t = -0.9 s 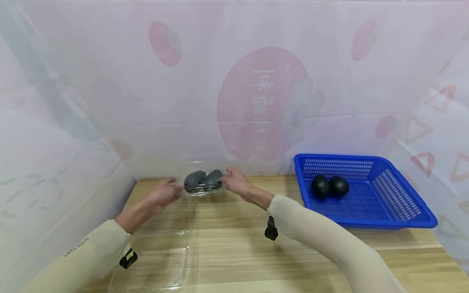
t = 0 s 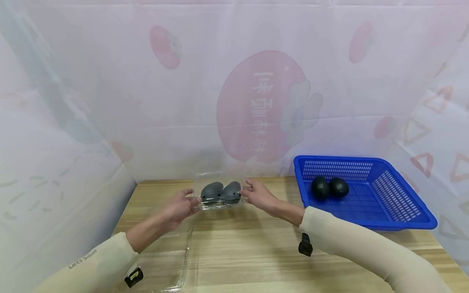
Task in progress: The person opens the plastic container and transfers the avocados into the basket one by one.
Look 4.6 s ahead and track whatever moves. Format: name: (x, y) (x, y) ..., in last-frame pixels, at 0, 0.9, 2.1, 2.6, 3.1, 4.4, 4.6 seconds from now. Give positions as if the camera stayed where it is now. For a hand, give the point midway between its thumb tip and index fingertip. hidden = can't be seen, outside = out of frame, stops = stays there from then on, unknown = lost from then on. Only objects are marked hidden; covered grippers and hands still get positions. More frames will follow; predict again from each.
clear plastic clamshell container: (221, 192) (236, 207) (245, 217) stops
dark green avocado: (231, 192) (247, 208) (256, 219) stops
dark green avocado: (212, 193) (227, 208) (235, 219) stops
left hand: (191, 196) (206, 212) (214, 222) (215, 221) (215, 213) (253, 223) (257, 227)
right hand: (237, 184) (255, 199) (263, 212) (263, 213) (265, 214) (267, 239) (267, 239)

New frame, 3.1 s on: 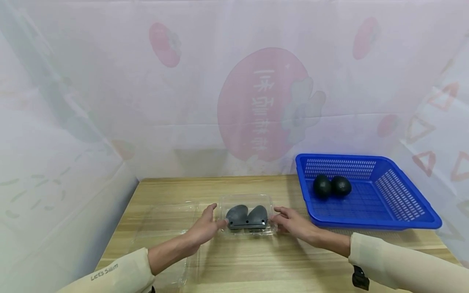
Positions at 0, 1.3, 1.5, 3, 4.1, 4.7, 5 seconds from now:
left hand: (216, 210) (254, 221) (258, 225) (264, 232) (263, 231) (264, 229) (266, 227)
right hand: (266, 212) (268, 237) stops

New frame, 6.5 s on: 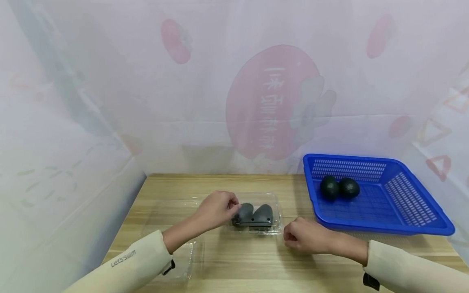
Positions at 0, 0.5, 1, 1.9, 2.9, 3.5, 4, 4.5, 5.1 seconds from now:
left hand: (233, 207) (215, 216) (214, 228) (218, 234) stops
right hand: (280, 243) (273, 229) (250, 220) (225, 224) (223, 229) (222, 226) (220, 222) (221, 226) (225, 222)

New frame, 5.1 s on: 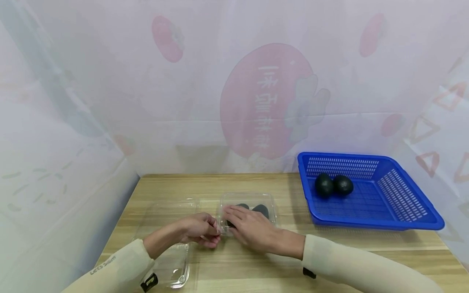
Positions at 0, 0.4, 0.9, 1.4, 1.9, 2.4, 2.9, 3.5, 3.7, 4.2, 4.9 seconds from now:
clear plastic clamshell container: (248, 213) (248, 213) (247, 213) (247, 213) (247, 213) (248, 212) (247, 210) (247, 207) stops
left hand: (214, 234) (214, 234) (216, 218) (217, 217) (220, 218) (225, 216) stops
right hand: (220, 222) (223, 214) (228, 209) (229, 213) (232, 206) (234, 194) (237, 183) (242, 168) (244, 165) (248, 157) (252, 157)

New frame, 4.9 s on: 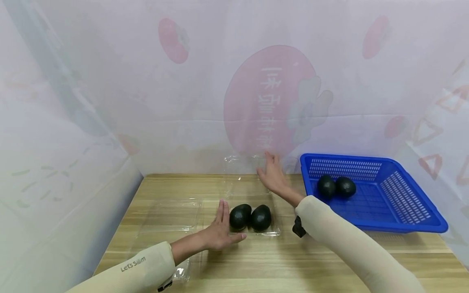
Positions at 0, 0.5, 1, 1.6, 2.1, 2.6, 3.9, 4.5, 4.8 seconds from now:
right hand: (255, 158) (255, 164) (254, 173) (252, 175) (250, 176) (249, 179) (249, 206) (250, 215) (251, 218)

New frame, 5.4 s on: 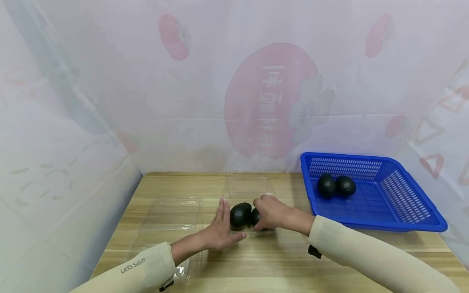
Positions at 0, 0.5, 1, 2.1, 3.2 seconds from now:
dark green avocado: (259, 217) (258, 217) (258, 217) (261, 211) (265, 200)
right hand: (250, 220) (247, 220) (247, 220) (248, 214) (252, 203)

